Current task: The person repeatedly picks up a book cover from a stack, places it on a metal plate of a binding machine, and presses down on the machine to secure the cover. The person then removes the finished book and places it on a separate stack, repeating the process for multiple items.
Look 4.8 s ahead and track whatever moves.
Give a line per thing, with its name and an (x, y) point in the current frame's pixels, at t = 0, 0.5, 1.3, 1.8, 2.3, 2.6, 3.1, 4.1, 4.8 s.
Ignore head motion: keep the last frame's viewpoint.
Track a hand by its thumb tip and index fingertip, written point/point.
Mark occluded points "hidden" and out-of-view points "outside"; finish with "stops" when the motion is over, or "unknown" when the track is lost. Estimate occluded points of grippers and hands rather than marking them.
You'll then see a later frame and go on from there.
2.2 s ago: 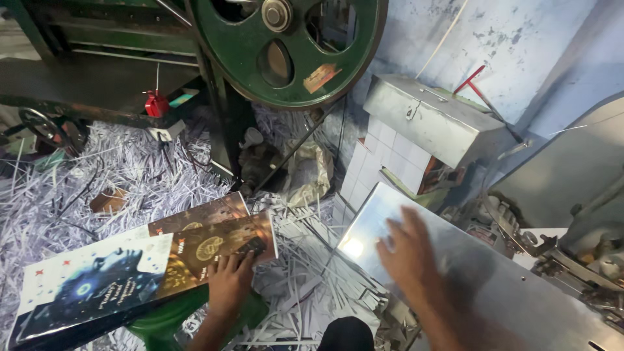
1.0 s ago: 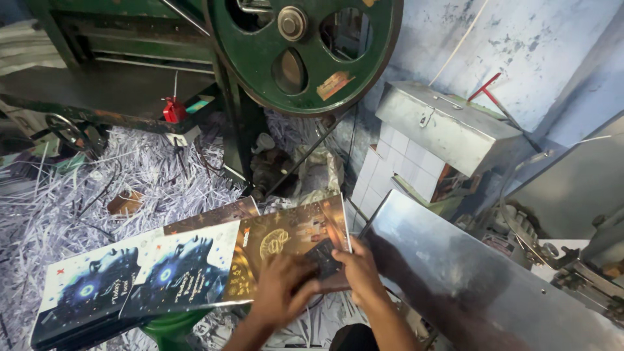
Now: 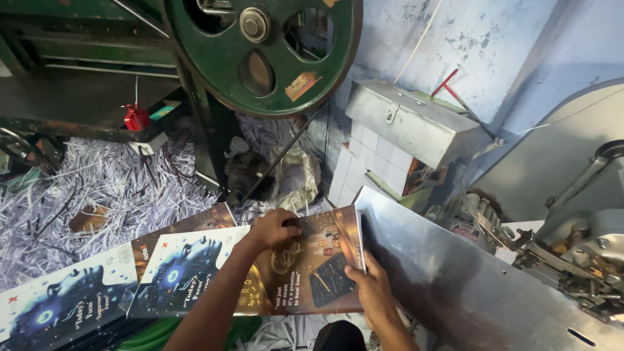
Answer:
long blue and brown book with glossy cover: (250, 270) (255, 268) (295, 277) (320, 269) (322, 248) (323, 260) (325, 261) (302, 273) (316, 200)
left hand: (298, 233)/(297, 222) (296, 230)/(293, 221) (299, 221)/(288, 235) (228, 225)/(231, 234) (181, 230)/(191, 222) (192, 209)/(195, 200) (203, 199)/(205, 190) (180, 192)/(186, 182) (227, 104)/(230, 97)
right hand: (347, 269)/(350, 248) (353, 267)/(369, 240) (419, 320)/(414, 297) (457, 326)/(457, 310) (490, 287)/(461, 268) (535, 271)/(469, 277) (515, 299)/(510, 285) (492, 296)/(485, 294) (464, 263)/(452, 262)

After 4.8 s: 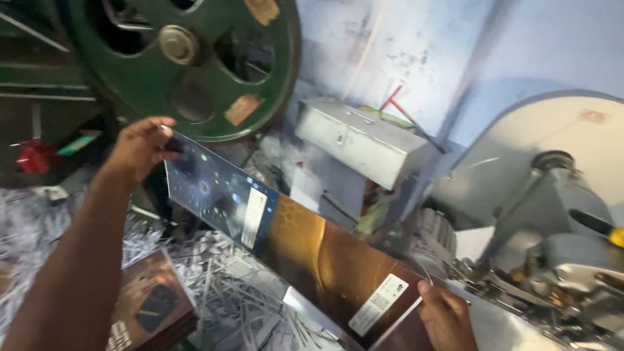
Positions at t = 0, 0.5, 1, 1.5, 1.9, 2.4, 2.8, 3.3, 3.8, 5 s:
long blue and brown book with glossy cover: (273, 232) (354, 286) (386, 306) (398, 311) (402, 315) (403, 316) (413, 319) (431, 329) (446, 339) outside
left hand: (167, 132)/(171, 125) (268, 190)/(273, 187) (291, 202)/(296, 198) (299, 204)/(305, 200) (302, 205)/(307, 200) (304, 208)/(309, 202) (313, 211)/(316, 204) (328, 217)/(329, 207) (338, 223)/(338, 214) (361, 262)/(365, 244)
right hand: (427, 285)/(415, 284) (510, 331)/(518, 346) (557, 348)/outside outside/(589, 336) outside/(596, 339) outside/(594, 343) outside outside outside outside/(588, 334)

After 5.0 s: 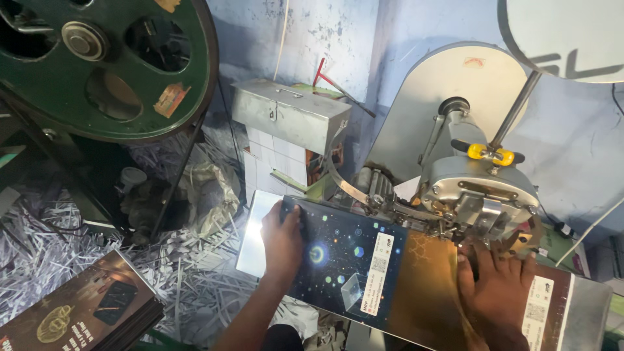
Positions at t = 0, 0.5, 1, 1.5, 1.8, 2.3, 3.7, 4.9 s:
long blue and brown book with glossy cover: (402, 279) (416, 282) (418, 282) (440, 289) (458, 294) (474, 298) (513, 306) (535, 312)
left hand: (295, 224)/(297, 208) (316, 233)/(308, 212) (317, 233)/(309, 210) (338, 242)/(328, 217) (352, 248)/(351, 225) (366, 250)/(365, 227) (403, 265)/(401, 237) (423, 273)/(414, 245)
right hand: (462, 264)/(475, 239) (479, 269)/(497, 242) (481, 269)/(499, 243) (457, 262)/(473, 244) (471, 267)/(489, 247) (487, 269)/(506, 259) (470, 263)/(489, 241) (484, 264)/(505, 254)

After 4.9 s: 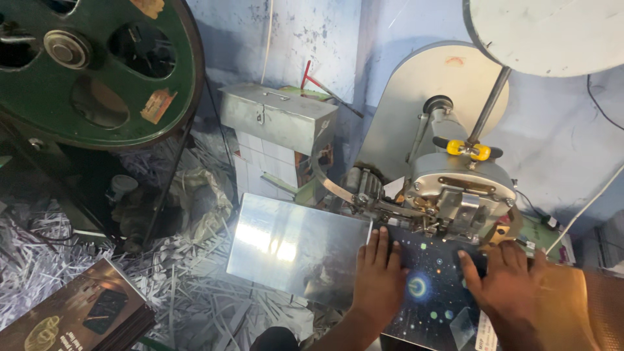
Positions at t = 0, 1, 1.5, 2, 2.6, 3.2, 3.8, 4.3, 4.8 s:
long blue and brown book with glossy cover: (513, 304) (551, 306) (560, 313) (568, 315) (584, 326) outside outside hidden hidden
left hand: (406, 271)/(397, 243) (433, 290)/(428, 254) (439, 294)/(435, 256) (439, 293)/(436, 257) (449, 300)/(450, 263) (469, 310)/(479, 289) (497, 316)/(520, 294) (500, 322)/(521, 298) (501, 321)/(519, 299)
right hand: (464, 259)/(485, 249) (468, 267)/(478, 242) (475, 269)/(486, 250) (481, 272)/(491, 252) (568, 310)/(559, 259) outside outside outside outside

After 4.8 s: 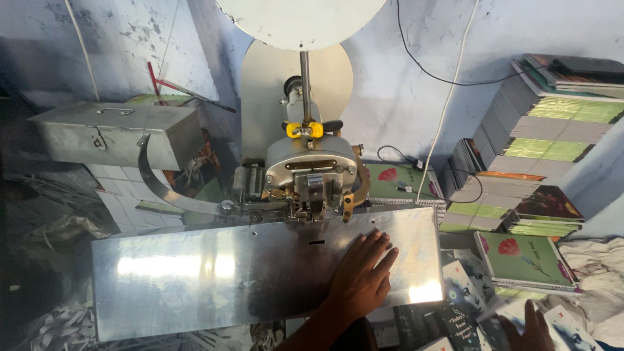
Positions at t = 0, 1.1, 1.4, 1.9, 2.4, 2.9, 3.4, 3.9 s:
left hand: (386, 276)/(394, 251) (328, 279)/(332, 269) (292, 265)/(293, 258) (237, 258)/(236, 252) (187, 272)/(174, 255) (149, 291)/(143, 272) (100, 321)/(88, 302) outside
right hand: (492, 313)/(518, 289) (366, 253)/(375, 221) (346, 254)/(351, 225) (295, 261)/(297, 233) (237, 276)/(229, 255) (183, 272)/(167, 252) (142, 272)/(133, 240) (138, 272)/(130, 240)

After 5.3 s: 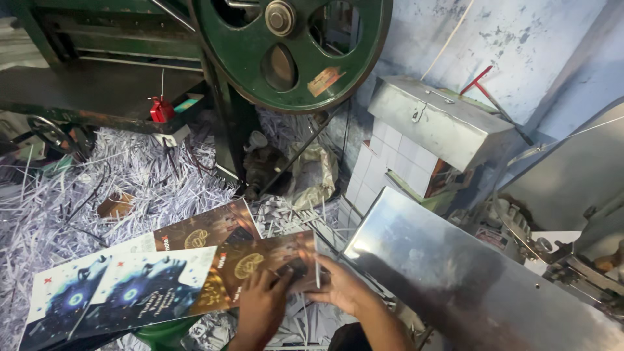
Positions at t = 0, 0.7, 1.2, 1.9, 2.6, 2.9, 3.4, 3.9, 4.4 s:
left hand: (283, 293)/(289, 272) (310, 267)/(310, 250) (338, 232)/(329, 224) (335, 233)/(329, 230) (309, 213)/(294, 230) (265, 208)/(251, 212) (214, 230)/(213, 207) (219, 196)/(217, 183) (209, 191)/(206, 179)
right hand: (318, 256)/(312, 262) (345, 278)/(342, 257) (384, 279)/(380, 258) (382, 293)/(380, 283) (483, 350)/(477, 327) outside/(502, 332) (541, 331)/(509, 302) (572, 324)/(509, 331) (520, 329)/(491, 322)

